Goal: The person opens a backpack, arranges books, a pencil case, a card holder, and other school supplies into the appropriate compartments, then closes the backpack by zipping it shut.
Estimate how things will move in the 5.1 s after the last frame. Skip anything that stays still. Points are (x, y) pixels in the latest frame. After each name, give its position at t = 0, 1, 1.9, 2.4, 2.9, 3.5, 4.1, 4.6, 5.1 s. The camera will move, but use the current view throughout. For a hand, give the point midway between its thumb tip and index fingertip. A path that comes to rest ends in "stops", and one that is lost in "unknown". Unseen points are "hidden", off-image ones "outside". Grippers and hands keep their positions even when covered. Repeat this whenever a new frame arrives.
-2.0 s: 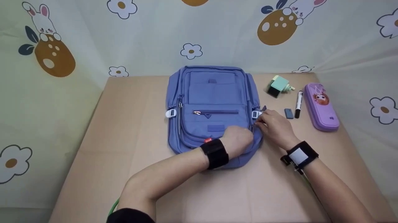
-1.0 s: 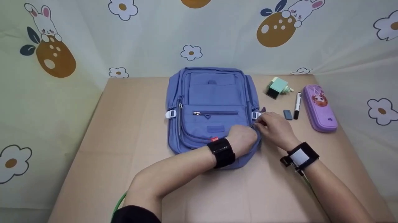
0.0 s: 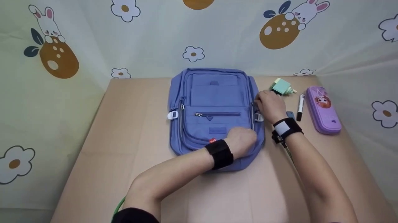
purple pencil case: (323, 110) (323, 110) (323, 110) (323, 110) (323, 110) (323, 110) (320, 106) (322, 104) (305, 99)
left hand: (248, 144) (234, 149) (201, 149) (196, 130) (196, 107) (195, 102) (194, 102) (194, 101) (194, 97)
right hand: (253, 102) (265, 104) (242, 142) (250, 122) (256, 105) (299, 103) (322, 114) (323, 112) (309, 109)

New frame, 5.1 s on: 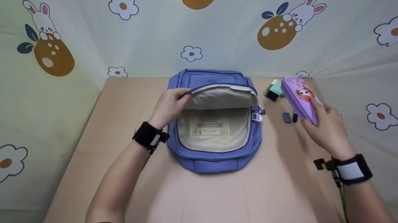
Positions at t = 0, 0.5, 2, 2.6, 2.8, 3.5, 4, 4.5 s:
purple pencil case: (302, 101) (275, 133) (225, 119) stops
right hand: (306, 110) (283, 142) (221, 124) (223, 127) (231, 130) (276, 96) (272, 91) (271, 99)

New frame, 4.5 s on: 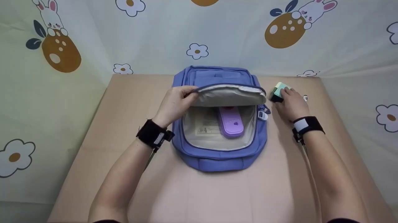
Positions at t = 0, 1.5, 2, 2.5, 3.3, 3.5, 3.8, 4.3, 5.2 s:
mint green pencil sharpener: (279, 92) (294, 75) (272, 109) (210, 129) (198, 117) (199, 116) (204, 118) stops
left hand: (198, 94) (199, 93) (199, 93) (199, 90) (198, 92) (199, 91) (198, 92) (198, 96) (196, 115)
right hand: (277, 98) (295, 78) (274, 113) (206, 131) (197, 117) (201, 115) (207, 120) (249, 96) (256, 119)

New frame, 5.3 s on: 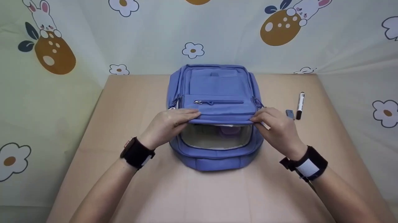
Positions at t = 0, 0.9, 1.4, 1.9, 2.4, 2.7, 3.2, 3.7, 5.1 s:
left hand: (192, 119) (190, 143) (201, 147) (230, 148) stops
right hand: (252, 123) (243, 146) (241, 148) (242, 147) (260, 107) (254, 102) (253, 102) (257, 111) (259, 122)

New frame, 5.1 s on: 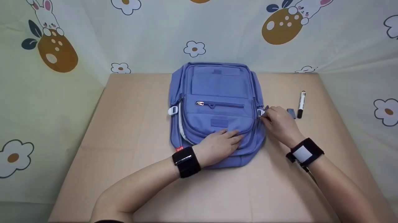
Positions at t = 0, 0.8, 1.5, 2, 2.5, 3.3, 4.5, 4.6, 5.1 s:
left hand: (234, 147) (236, 145) (237, 144) (237, 143) (231, 146) (212, 141) (192, 139) stops
right hand: (261, 120) (258, 130) (260, 136) (255, 147) (253, 149) (249, 152) (237, 154) (235, 154) (215, 151)

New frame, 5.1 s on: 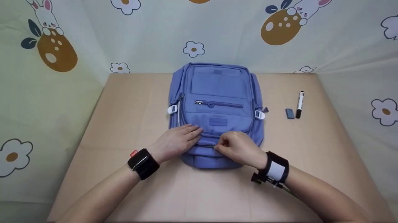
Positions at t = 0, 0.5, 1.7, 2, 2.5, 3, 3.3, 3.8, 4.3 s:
left hand: (193, 140) (193, 140) (212, 148) (218, 156) (202, 153) (195, 152) (189, 149) (180, 144) (183, 147)
right hand: (214, 150) (213, 149) (230, 146) (230, 146) (229, 146) (229, 146) (230, 146) (230, 147) (209, 146)

